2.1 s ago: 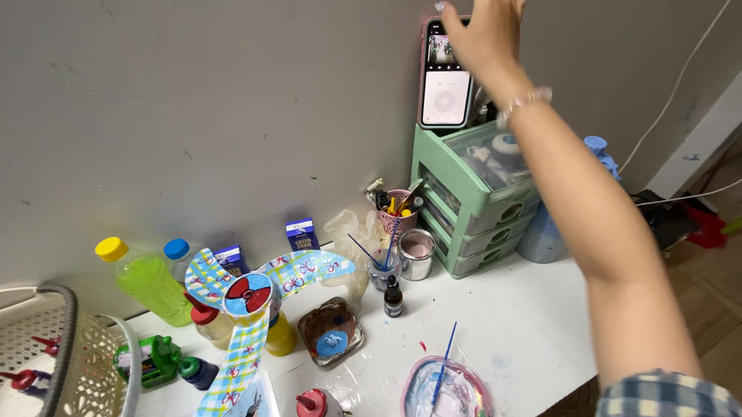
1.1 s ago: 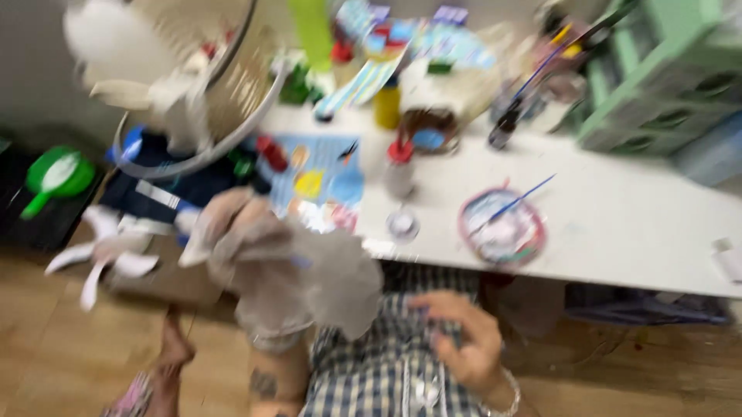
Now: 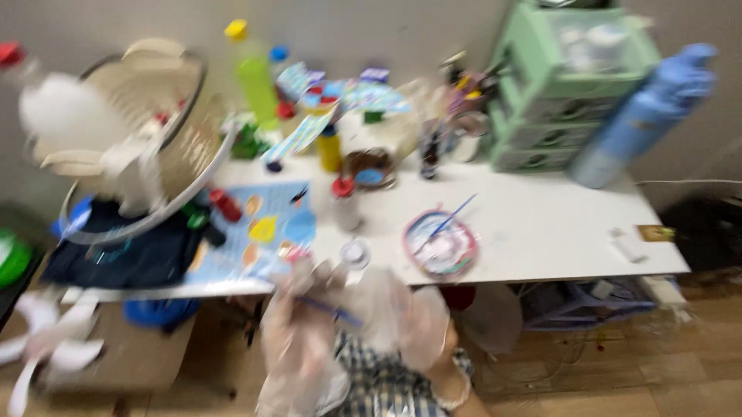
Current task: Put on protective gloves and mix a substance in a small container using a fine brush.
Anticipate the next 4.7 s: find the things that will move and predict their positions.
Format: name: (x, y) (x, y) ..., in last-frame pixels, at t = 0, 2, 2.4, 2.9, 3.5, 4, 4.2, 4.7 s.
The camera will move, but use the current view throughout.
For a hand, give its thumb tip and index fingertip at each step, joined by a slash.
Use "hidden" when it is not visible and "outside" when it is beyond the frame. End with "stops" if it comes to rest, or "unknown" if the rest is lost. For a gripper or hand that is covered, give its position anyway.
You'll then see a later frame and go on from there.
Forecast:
blue flat paintbrush with long metal ferrule: (319, 305) (408, 390) (479, 410) (287, 344) (259, 312) (311, 306) (323, 314) hidden
left hand: (286, 284)/(296, 295) (422, 385)/(419, 384) (487, 391)/(495, 387) (364, 349)/(334, 310) (325, 307)/(298, 332) (365, 354)/(354, 311) (382, 352)/(373, 338) (346, 337)/(334, 344)
right hand: (409, 317)/(431, 307) (349, 342)/(334, 343) (387, 315)/(333, 301) (425, 286)/(373, 287) (453, 296)/(384, 298) (446, 280)/(374, 286) (461, 285)/(389, 282) (476, 306)/(424, 279)

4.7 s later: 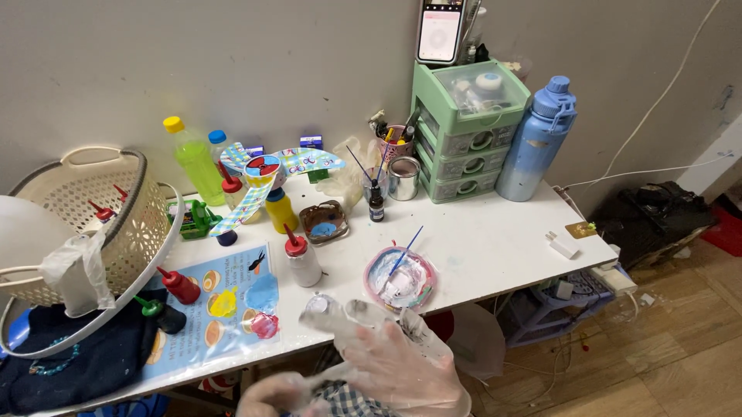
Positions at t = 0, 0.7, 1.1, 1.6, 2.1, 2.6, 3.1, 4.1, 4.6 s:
blue flat paintbrush with long metal ferrule: hidden hidden (363, 410) outside outside (330, 372) (327, 362) (335, 356) (339, 358)
left hand: (312, 396)/(300, 408) (399, 400)/(397, 411) (370, 390)/(391, 391) (395, 374)/(396, 372) outside (348, 405)/(371, 370) (354, 379)/(351, 389) (377, 371)/(367, 368) (375, 368)/(368, 363)
right hand: (418, 326)/(365, 313) (402, 338)/(381, 274) (412, 342)/(391, 297) (375, 324)/(353, 289) (467, 318)/(461, 266) (418, 346)/(422, 329) (447, 323)/(450, 312) (400, 237)/(413, 249) (423, 216)/(427, 234)

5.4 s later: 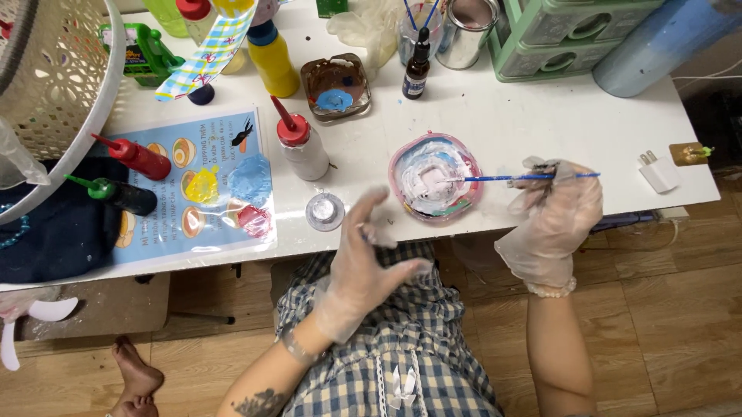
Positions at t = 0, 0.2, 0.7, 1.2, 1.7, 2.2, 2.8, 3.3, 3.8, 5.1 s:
blue flat paintbrush with long metal ferrule: (374, 206) (382, 190) (395, 170) (400, 169) stops
thin blue fine paintbrush: (519, 177) (517, 182) (520, 193) (531, 192) outside outside outside outside outside outside
left hand: (428, 265)/(377, 193) (440, 238)/(381, 161) (434, 224)/(392, 156) (438, 221)/(396, 153) (445, 217)/(398, 158) (444, 223)/(401, 153) (441, 223)/(398, 154) stops
right hand: (568, 166)/(536, 166) (554, 171)/(530, 177) (550, 189)/(534, 190) (573, 191)/(561, 190) outside outside outside outside outside outside

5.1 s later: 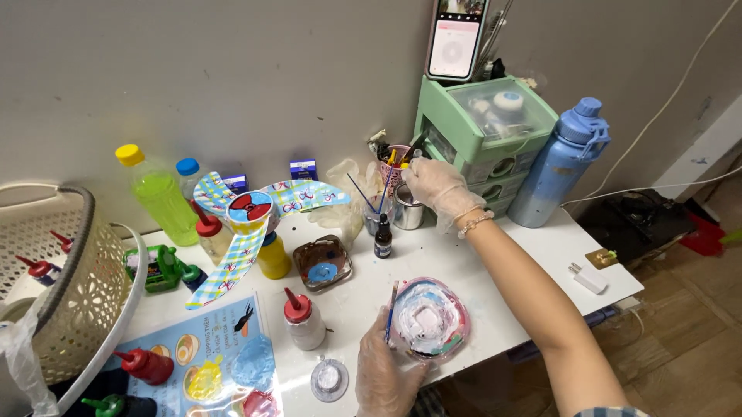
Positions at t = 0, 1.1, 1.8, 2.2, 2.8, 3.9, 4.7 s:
thin blue fine paintbrush: (402, 169) (399, 171) hidden hidden hidden hidden (435, 199)
small open metal paint can: (407, 208) (407, 208) (421, 229) stops
left hand: (431, 367)/(382, 307) (430, 365)/(388, 301) (430, 366)/(381, 309) (433, 365)/(388, 303) (439, 364)/(410, 306) (434, 363)/(385, 308) (429, 361)/(382, 310)
right hand: (406, 173)/(420, 185) (400, 174)/(413, 183) (408, 188)/(426, 201) (414, 197)/(430, 210) (420, 198)/(431, 213) (418, 194)/(427, 206) (428, 194)/(433, 202)

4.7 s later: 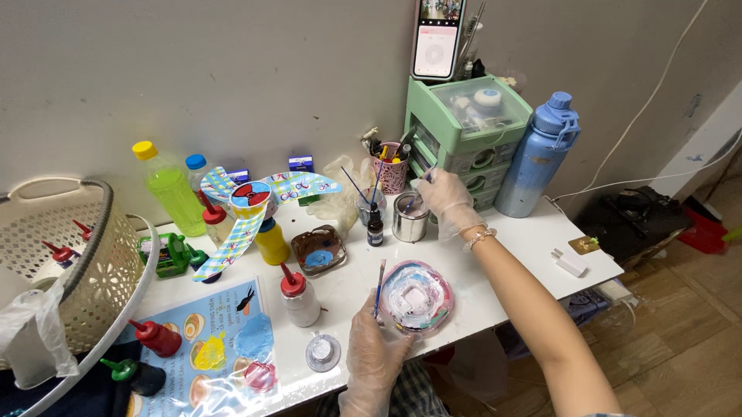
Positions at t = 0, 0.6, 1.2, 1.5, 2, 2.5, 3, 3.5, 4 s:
right hand: (413, 182)/(418, 190) (409, 193)/(413, 198) (417, 186)/(424, 195) (416, 189)/(423, 197) (412, 187)/(413, 194) (412, 188)/(417, 198) (413, 184)/(416, 193) (428, 162)/(437, 168) (413, 181)/(412, 189)

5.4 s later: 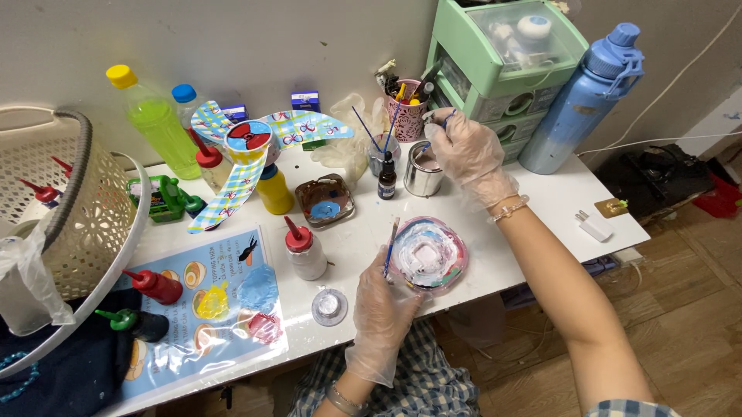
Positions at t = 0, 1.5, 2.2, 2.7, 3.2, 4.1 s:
thin blue fine paintbrush: (441, 130) (440, 139) (439, 149) stops
right hand: (433, 126)/(436, 117) (427, 136)/(436, 154) (427, 149)/(431, 151) (425, 151)/(437, 160) (423, 153)/(422, 157) (424, 153)/(438, 165)

